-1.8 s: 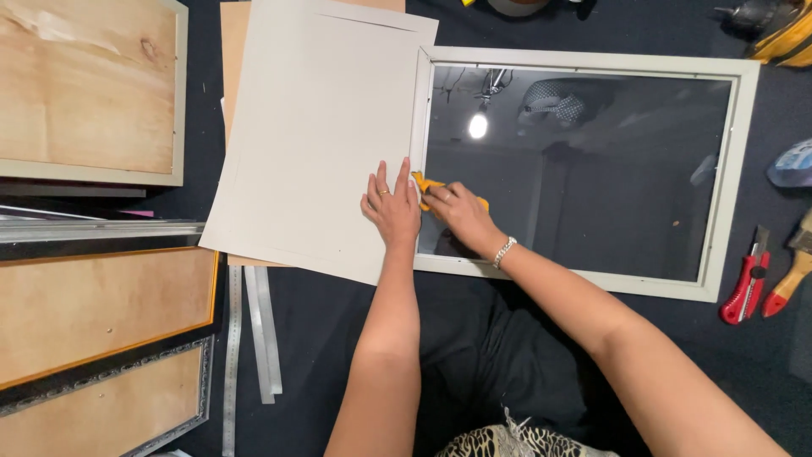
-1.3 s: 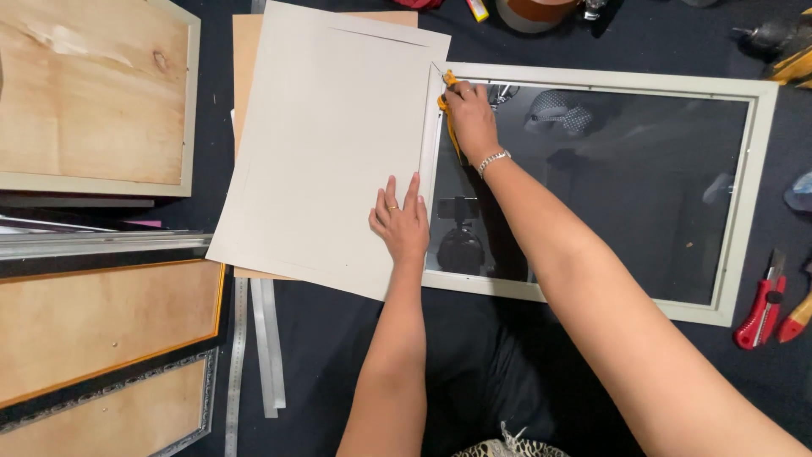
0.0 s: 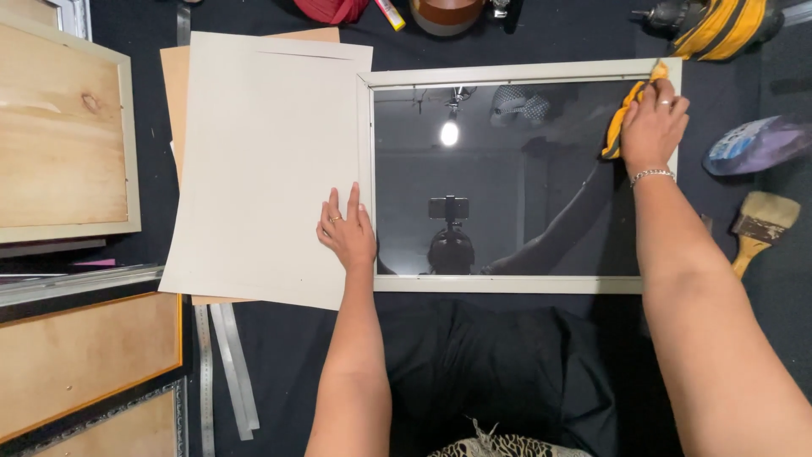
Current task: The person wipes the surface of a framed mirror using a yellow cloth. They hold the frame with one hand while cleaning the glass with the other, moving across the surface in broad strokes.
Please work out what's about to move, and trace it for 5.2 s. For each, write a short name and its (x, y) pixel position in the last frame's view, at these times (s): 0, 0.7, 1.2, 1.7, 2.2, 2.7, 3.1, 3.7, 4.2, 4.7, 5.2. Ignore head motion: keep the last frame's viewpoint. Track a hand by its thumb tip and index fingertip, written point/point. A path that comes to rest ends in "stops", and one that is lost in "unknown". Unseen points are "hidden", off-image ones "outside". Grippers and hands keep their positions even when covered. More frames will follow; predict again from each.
yellow cloth with dark stripes: (629, 112) (621, 111) (547, 93) (492, 103) (429, 116) (597, 140) (393, 184) (638, 191) (407, 205) (603, 204) (488, 209)
left hand: (357, 209)/(357, 186) (359, 207)/(358, 185) (361, 209)/(359, 186) (363, 207)/(358, 185) (365, 209)/(360, 188) (363, 210)/(360, 191) (363, 210)/(358, 190) (370, 221)/(361, 200) (372, 226)/(361, 201) (366, 231)/(347, 213) (388, 277)/(358, 228)
right hand: (634, 102)/(649, 86) (630, 102)/(636, 82) (546, 107)/(546, 96) (486, 114)/(482, 104) (434, 135)/(420, 115) (593, 141)/(606, 120) (376, 207)/(367, 184) (641, 198)/(653, 182) (410, 245)/(389, 217) (606, 225)/(598, 213) (478, 236)/(475, 211)

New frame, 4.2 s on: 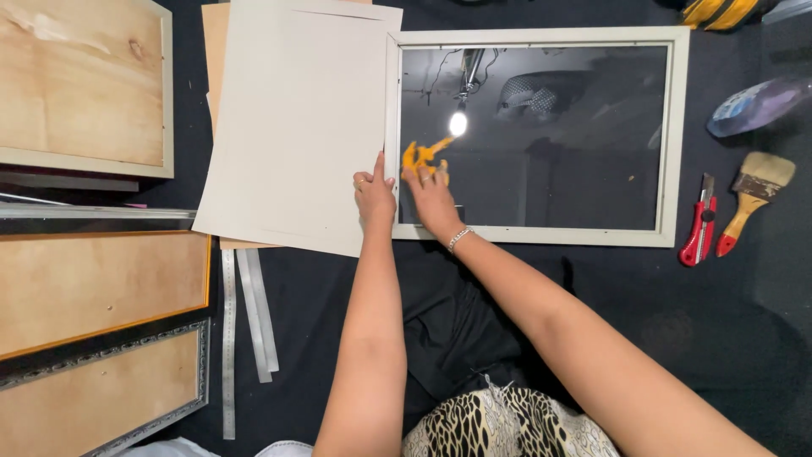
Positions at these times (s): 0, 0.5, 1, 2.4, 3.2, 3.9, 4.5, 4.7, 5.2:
yellow cloth with dark stripes: (425, 157) (607, 165) (500, 165) (413, 197) (452, 192) (614, 199) (500, 200) (532, 204) (496, 198)
left hand: (390, 180)/(380, 156) (382, 187)/(365, 169) (402, 229)/(376, 181) (405, 229)/(386, 176) (403, 229)/(383, 175) stops
right hand: (425, 197)/(407, 168) (609, 186)/(602, 173) (490, 192)/(488, 166) (424, 215)/(416, 207) (470, 201)/(466, 207) (621, 212)/(616, 206) (507, 215)/(497, 214) (549, 215)/(546, 219) (506, 215)/(504, 215)

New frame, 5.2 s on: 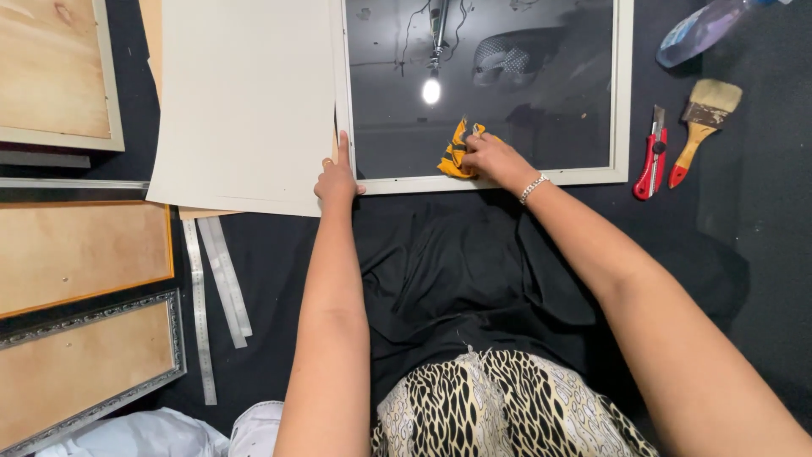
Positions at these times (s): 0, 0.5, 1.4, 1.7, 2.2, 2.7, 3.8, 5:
yellow cloth with dark stripes: (459, 151) (578, 146) (527, 121) (421, 133) (414, 126) (598, 91) (491, 62) (371, 79)
left hand: (363, 189)/(339, 135) (363, 191)/(340, 137) (365, 192)/(341, 138) (368, 192)/(343, 138) (365, 192)/(340, 138) (364, 196)/(339, 132) (362, 200)/(339, 128) (349, 136)/(334, 85)
right hand: (470, 168)/(468, 168) (593, 158)/(593, 160) (524, 141)/(523, 128) (412, 161)/(409, 144) (432, 136)/(417, 122) (601, 109)/(608, 87) (509, 89)/(503, 60) (387, 87)/(378, 76)

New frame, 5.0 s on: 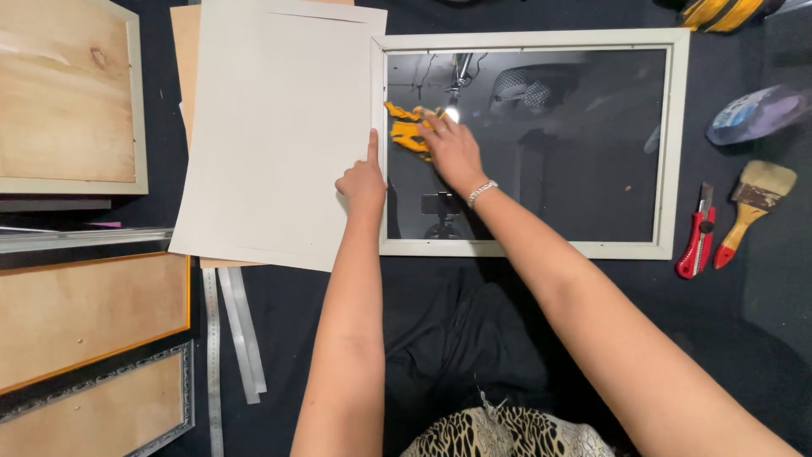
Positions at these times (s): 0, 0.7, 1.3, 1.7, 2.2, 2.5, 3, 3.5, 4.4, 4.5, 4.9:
yellow cloth with dark stripes: (410, 129) (626, 84) (400, 105) (535, 85) (624, 66) (619, 82) (635, 71) (600, 70) (450, 70) (432, 71) (407, 67)
left hand: (383, 186)/(371, 135) (385, 191)/(371, 132) (375, 186)/(371, 132) (366, 188)/(368, 128) (372, 191)/(368, 125) (371, 191)/(368, 126) (370, 191)/(369, 124) (375, 191)/(370, 124) stops
right hand: (426, 139)/(417, 127) (615, 105)/(625, 86) (404, 120)/(397, 106) (551, 96)/(544, 76) (647, 76)/(634, 53) (632, 80)/(633, 79) (652, 72)/(666, 48) (603, 80)/(627, 54) (447, 90)/(460, 61) (427, 94)/(438, 62) (415, 87)/(395, 64)

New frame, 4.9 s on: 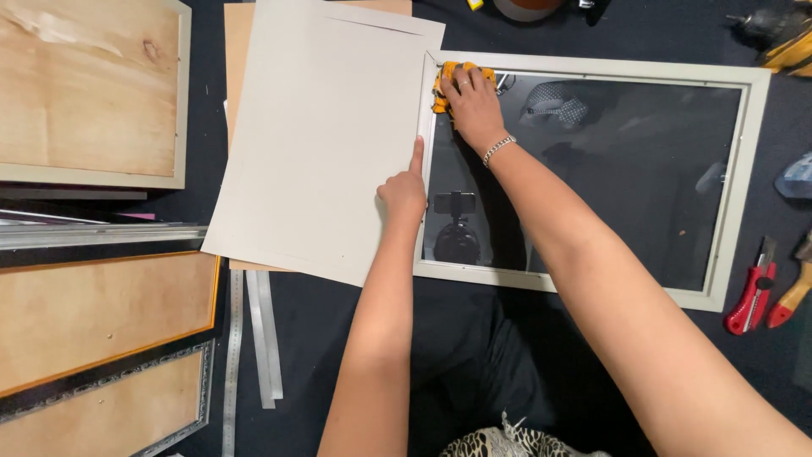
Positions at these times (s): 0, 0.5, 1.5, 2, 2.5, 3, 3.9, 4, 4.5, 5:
yellow cloth with dark stripes: (457, 83) (453, 175) (490, 94) (487, 258) (538, 84) (541, 266) (586, 170) (582, 230) (604, 150) (622, 144)
right hand: (462, 103)/(445, 78) (446, 199)/(435, 181) (502, 109)/(489, 89) (496, 271)/(484, 264) (549, 93)/(543, 80) (555, 286)/(538, 271) (599, 185)/(585, 171) (598, 249)/(582, 231) (619, 155)/(615, 151) (629, 158)/(627, 141)

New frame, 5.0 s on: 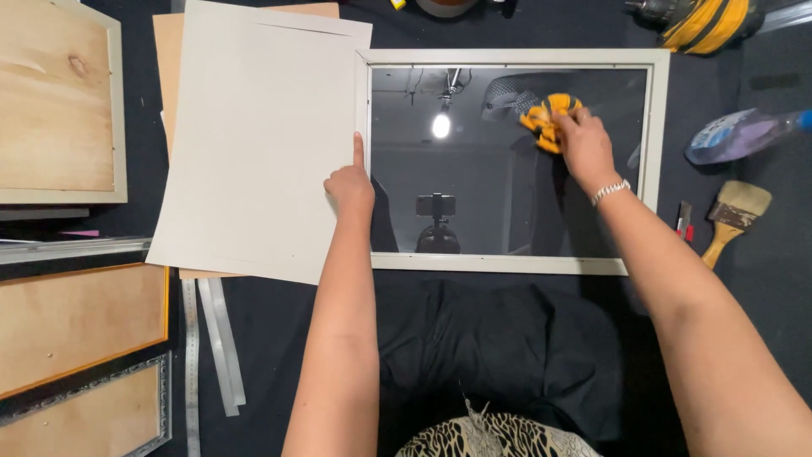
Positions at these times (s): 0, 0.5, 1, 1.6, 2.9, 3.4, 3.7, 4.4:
yellow cloth with dark stripes: (552, 121) (555, 196) (580, 80) (583, 198) (599, 242) (583, 132) (445, 204) (381, 200)
left hand: (355, 188)/(355, 138) (354, 188)/(353, 138) (347, 194)/(356, 135) (358, 198)/(353, 138) (357, 199)/(354, 140) (357, 200)/(355, 140) (357, 203)/(359, 152) (377, 221)/(383, 199)
right hand: (559, 133)/(555, 117) (573, 204)/(568, 196) (591, 93)/(594, 68) (603, 202)/(599, 199) (613, 249)/(613, 242) (573, 132)/(580, 118) (420, 222)/(420, 196) (591, 249)/(592, 234)

